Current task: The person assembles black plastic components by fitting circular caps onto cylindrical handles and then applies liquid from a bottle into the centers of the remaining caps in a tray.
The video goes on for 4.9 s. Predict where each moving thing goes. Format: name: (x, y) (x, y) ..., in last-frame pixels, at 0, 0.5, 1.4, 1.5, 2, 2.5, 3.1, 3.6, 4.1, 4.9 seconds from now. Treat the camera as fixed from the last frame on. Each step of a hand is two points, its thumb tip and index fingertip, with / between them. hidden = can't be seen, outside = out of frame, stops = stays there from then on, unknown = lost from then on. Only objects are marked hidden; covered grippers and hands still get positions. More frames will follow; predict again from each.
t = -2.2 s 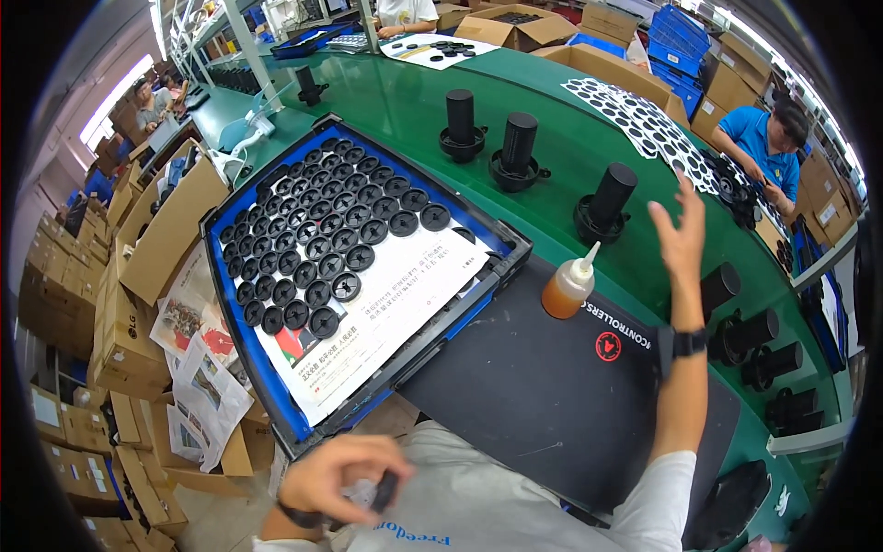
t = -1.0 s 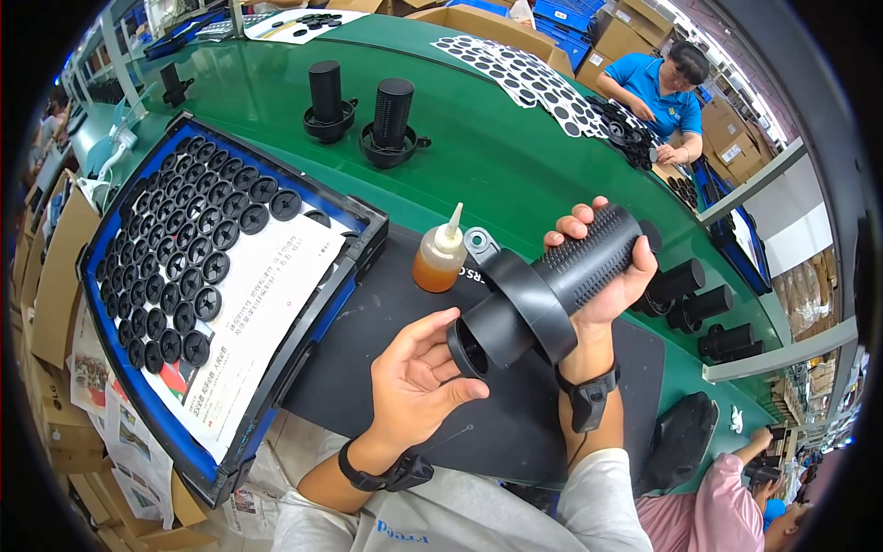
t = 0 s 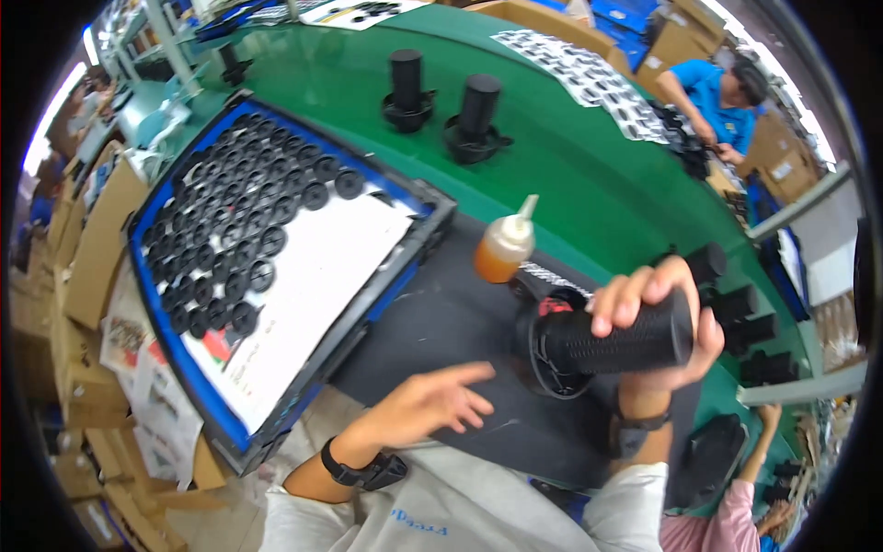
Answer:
black perforated cylinder with ring mount: (607, 339) (630, 304) (655, 232) (655, 232) (655, 232) (696, 237) stops
black perforated cylinder with ring mount: (475, 119) (475, 119) (475, 119) (475, 119) (475, 119) (475, 119) (607, 142) (603, 296) (584, 287) (583, 347)
black circular cap: hidden hidden (292, 182) (291, 179) (60, 148) (371, 398) (427, 374) (502, 355) (507, 352) (488, 342)
left hand: (464, 404)/(480, 372) (270, 287)/(272, 231) (291, 199)/(288, 169) (290, 193)/(286, 165) unknown
right hand: (688, 314)/(621, 284) (710, 279)/(662, 250) (693, 217)/(679, 204) (691, 215)/(677, 201) (688, 207)/(680, 197) (560, 128)/(570, 91) (663, 135)/(697, 108) (702, 261)/(661, 211) (688, 244)/(649, 204) (546, 385)/(582, 305)

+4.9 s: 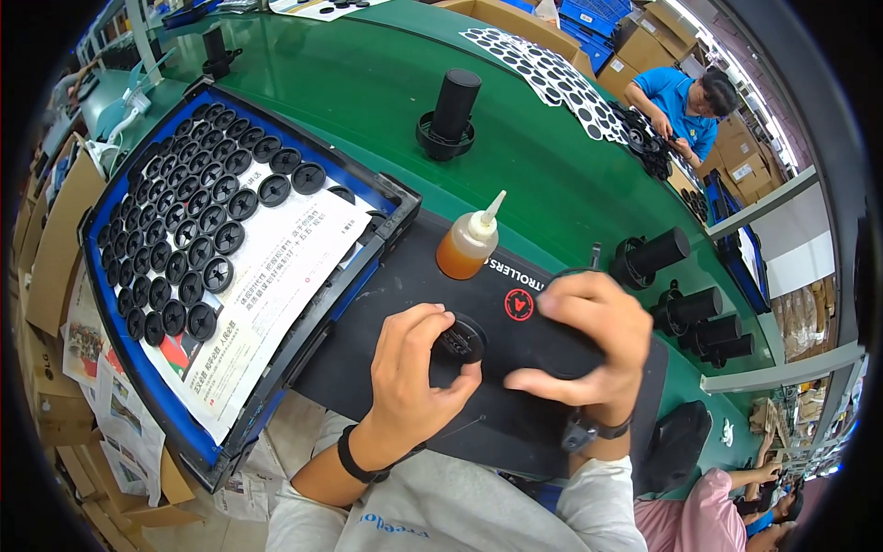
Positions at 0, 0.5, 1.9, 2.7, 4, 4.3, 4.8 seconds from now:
black perforated cylinder with ring mount: (568, 342) (570, 309) (625, 289) (599, 284) (602, 333) (588, 345) (543, 367)
black circular cap: (459, 339) (463, 338) (443, 346) (472, 345) (497, 381) (480, 379) hidden
left hand: (465, 355)/(449, 318) (464, 350)/(451, 318) (466, 388)/(432, 313) (448, 344)/(478, 299) (475, 364)/(514, 368) (456, 350)/(505, 375) (430, 401)/(453, 389)
right hand: (525, 382)/(563, 301) (513, 315)/(564, 260) (591, 281)/(631, 232) (683, 243)/(635, 208) (717, 321)/(673, 242) (701, 350)/(654, 262) (589, 360)/(546, 340)

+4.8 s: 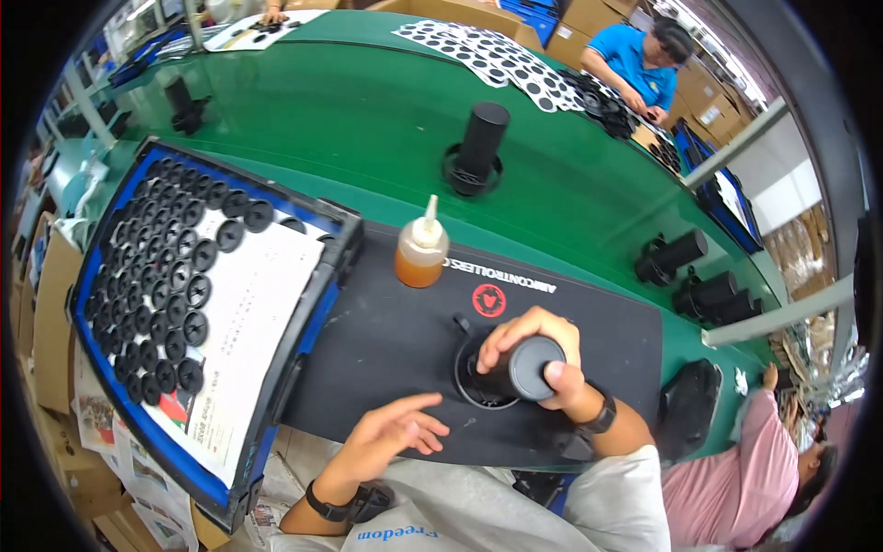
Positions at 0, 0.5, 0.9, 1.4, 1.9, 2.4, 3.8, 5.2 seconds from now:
black perforated cylinder with ring mount: (513, 368) (597, 213) (672, 252) stops
black perforated cylinder with ring mount: (477, 149) (477, 149) (477, 149) (530, 166) (618, 204) (735, 405) (489, 473) (435, 396)
black circular cap: (195, 328) (195, 328) (203, 322) (184, 328) (322, 462) (454, 341) (450, 371) (447, 363)
left hand: (413, 415)/(438, 397) (240, 482)/(222, 422) (212, 343)/(193, 301) (197, 346)/(178, 312) (355, 490)/(328, 419) (440, 354)/(442, 290) (424, 359)/(471, 358) (466, 395)/(429, 324)
right hand: (556, 356)/(514, 340) (645, 179)/(633, 168) (618, 152)/(638, 138) (505, 157)/(524, 134) (616, 161)/(639, 135) (643, 199)/(605, 174) (654, 247)/(590, 185) (632, 212)/(576, 156)

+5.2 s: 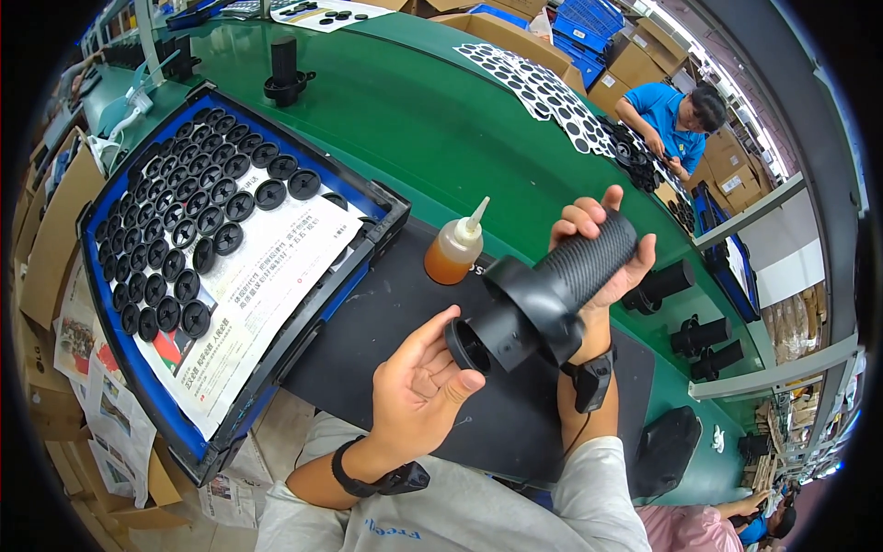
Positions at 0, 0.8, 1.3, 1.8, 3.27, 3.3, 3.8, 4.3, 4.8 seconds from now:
black perforated cylinder with ring mount: (555, 290) (574, 326) (555, 313) (564, 315) (550, 320) (552, 321) (550, 321) (575, 315) (575, 320)
black circular cap: (466, 346) (492, 374) (477, 375) (488, 375) (457, 360) (459, 363) (462, 363) (484, 357) (489, 362)
left hand: (482, 378)/(455, 309) (478, 359)/(505, 367) (455, 352)/(491, 368) (472, 354)/(508, 368) (444, 354)/(472, 332) (444, 351)/(476, 336) (442, 341)/(480, 342) (498, 395)/(478, 320) (503, 402)/(480, 322)
right hand: (648, 242)/(609, 185) (689, 286)/(660, 243) (661, 269)/(627, 230) (667, 260)/(636, 225) (673, 286)/(639, 242) (674, 285)/(640, 243) (663, 276)/(631, 240) (662, 264)/(650, 236) (663, 261)/(652, 235)

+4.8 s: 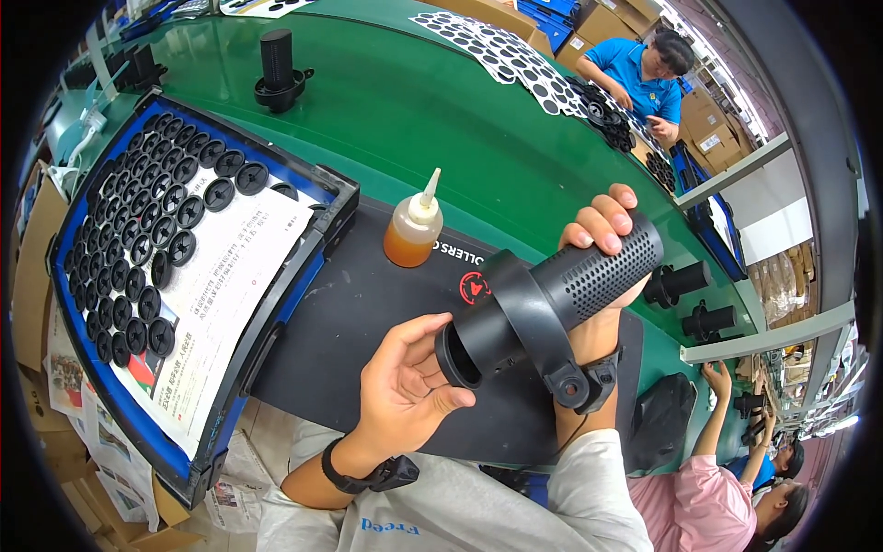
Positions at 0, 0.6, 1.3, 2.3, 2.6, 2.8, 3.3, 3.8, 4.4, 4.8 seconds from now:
black perforated cylinder with ring mount: (552, 299) (539, 302) (529, 301) (535, 322) (535, 324) (536, 326) (525, 315) (522, 319) (606, 204) (650, 214)
black circular cap: (457, 356) (441, 345) (434, 339) (451, 350) (448, 354) (448, 358) (439, 348) (435, 353) hidden hidden
left hand: (475, 400)/(443, 312) (472, 389)/(434, 310) (452, 383)/(428, 296) (464, 392)/(442, 321) (469, 392)/(451, 325) (462, 382)/(453, 327) (458, 371)/(444, 321) (461, 383)/(451, 325) outside/(352, 535) (157, 321)/(138, 259)
right hand: (649, 229)/(635, 200) (648, 242)/(628, 216) (648, 244)/(622, 218) (628, 275)/(607, 251) (630, 278)/(613, 255) (630, 278)/(611, 257) (615, 267)/(586, 245) (613, 271)/(584, 247) (641, 180)/(632, 167) (601, 130)/(604, 112)

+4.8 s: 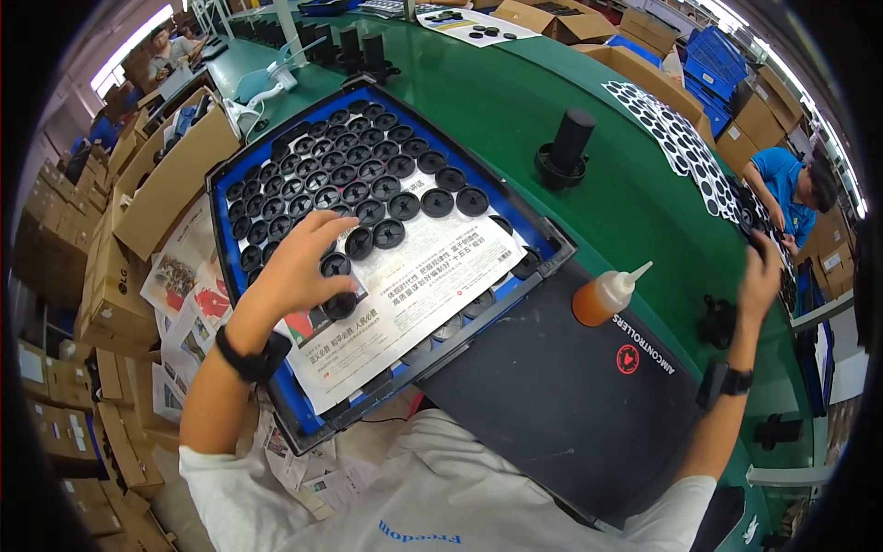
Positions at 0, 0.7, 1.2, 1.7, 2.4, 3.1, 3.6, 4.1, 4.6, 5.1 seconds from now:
black perforated cylinder with ring mount: (567, 149) (577, 155) (652, 159) (749, 378) (724, 378) (720, 381) (714, 383) (712, 391) (698, 387) (662, 402)
black circular cap: (335, 266) (348, 229) (331, 377) (590, 402) (646, 399) (629, 399) (628, 397) (623, 406) hidden hidden
left hand: (352, 288)/(353, 228) (359, 255)/(351, 213) (357, 403)/(343, 334) (569, 389)/(597, 358) (641, 435)/(648, 360) (622, 394)/(635, 401) (617, 383)/(633, 400) (609, 372)/(631, 415) (577, 359)/(610, 405) (502, 500)/(528, 471)
right hand: (754, 252)/(760, 235) (588, 176)/(584, 131) (665, 156)/(690, 135) (802, 380)/(802, 325) (783, 371)/(773, 314) (781, 394)/(780, 316) (782, 395)/(784, 318) (778, 409)/(780, 326) (767, 407)/(753, 334) (704, 391)/(686, 366)

